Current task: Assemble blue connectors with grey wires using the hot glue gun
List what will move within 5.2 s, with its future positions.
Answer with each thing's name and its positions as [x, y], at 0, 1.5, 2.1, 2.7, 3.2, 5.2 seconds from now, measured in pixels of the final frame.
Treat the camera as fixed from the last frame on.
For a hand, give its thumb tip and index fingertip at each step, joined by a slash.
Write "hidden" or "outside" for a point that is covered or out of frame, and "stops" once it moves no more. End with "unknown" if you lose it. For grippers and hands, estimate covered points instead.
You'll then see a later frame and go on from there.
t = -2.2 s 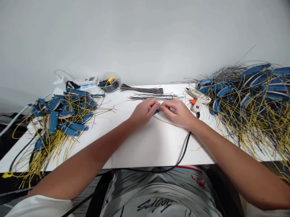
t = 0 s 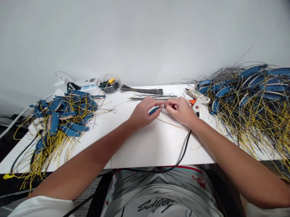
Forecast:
thin grey wire: [165, 104] [163, 104] [163, 104] [163, 105] [163, 104] [170, 107]
left hand: [160, 109]/[165, 104] [159, 106]/[161, 107] [160, 107]/[160, 105] [162, 109]/[162, 107] [155, 102]/[154, 104] [154, 103]/[157, 101]

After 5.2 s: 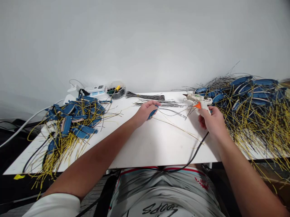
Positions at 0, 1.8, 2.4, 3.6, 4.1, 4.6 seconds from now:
blue connector with yellow wires: [153, 113] [155, 109] [155, 108] [156, 106] [158, 107] [163, 114]
white hot glue gun: hidden [172, 105] [173, 106] [174, 105] [189, 96] [189, 99]
thin grey wire: [172, 111] hidden hidden hidden [173, 110] [177, 117]
left hand: [158, 107]/[160, 106] [157, 106]/[160, 104] [158, 106]/[160, 104] [157, 106]/[160, 103] [160, 107]/[163, 107] [162, 116]/[167, 114]

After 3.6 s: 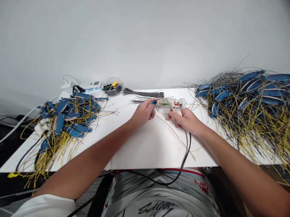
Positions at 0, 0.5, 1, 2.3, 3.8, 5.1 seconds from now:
blue connector with yellow wires: [154, 104] [156, 106] [161, 113] [164, 122] [152, 106] [153, 107]
white hot glue gun: [172, 104] [190, 94] [190, 97] stops
thin grey wire: hidden [172, 109] [176, 116] [175, 128] hidden hidden
thin grey wire: hidden hidden hidden [151, 111] [160, 108] [159, 106]
left hand: [155, 105]/[159, 101] [158, 106]/[162, 105] [160, 115]/[166, 113] [163, 124]/[170, 123] [152, 105]/[156, 107] [154, 100]/[155, 109]
right hand: [169, 112]/[169, 120] [182, 99]/[180, 104] [196, 94]/[213, 80] [154, 109]/[156, 110] [162, 108]/[163, 112] [160, 107]/[165, 113]

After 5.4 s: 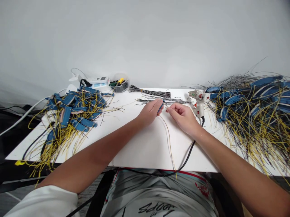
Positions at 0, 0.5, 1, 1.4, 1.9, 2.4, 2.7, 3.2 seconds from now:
left hand: [162, 100]/[162, 109] [167, 106]/[159, 111] [164, 104]/[162, 113] [166, 105]/[160, 114] [167, 106]/[160, 114] [168, 107]/[160, 114] [168, 108]/[160, 115] [169, 109]/[161, 115]
right hand: [167, 108]/[171, 114] [169, 108]/[173, 114] [168, 110]/[172, 116] [168, 111]/[173, 118] [166, 114]/[169, 120] [166, 114]/[170, 120] [166, 115]/[170, 122] [166, 116]/[174, 122]

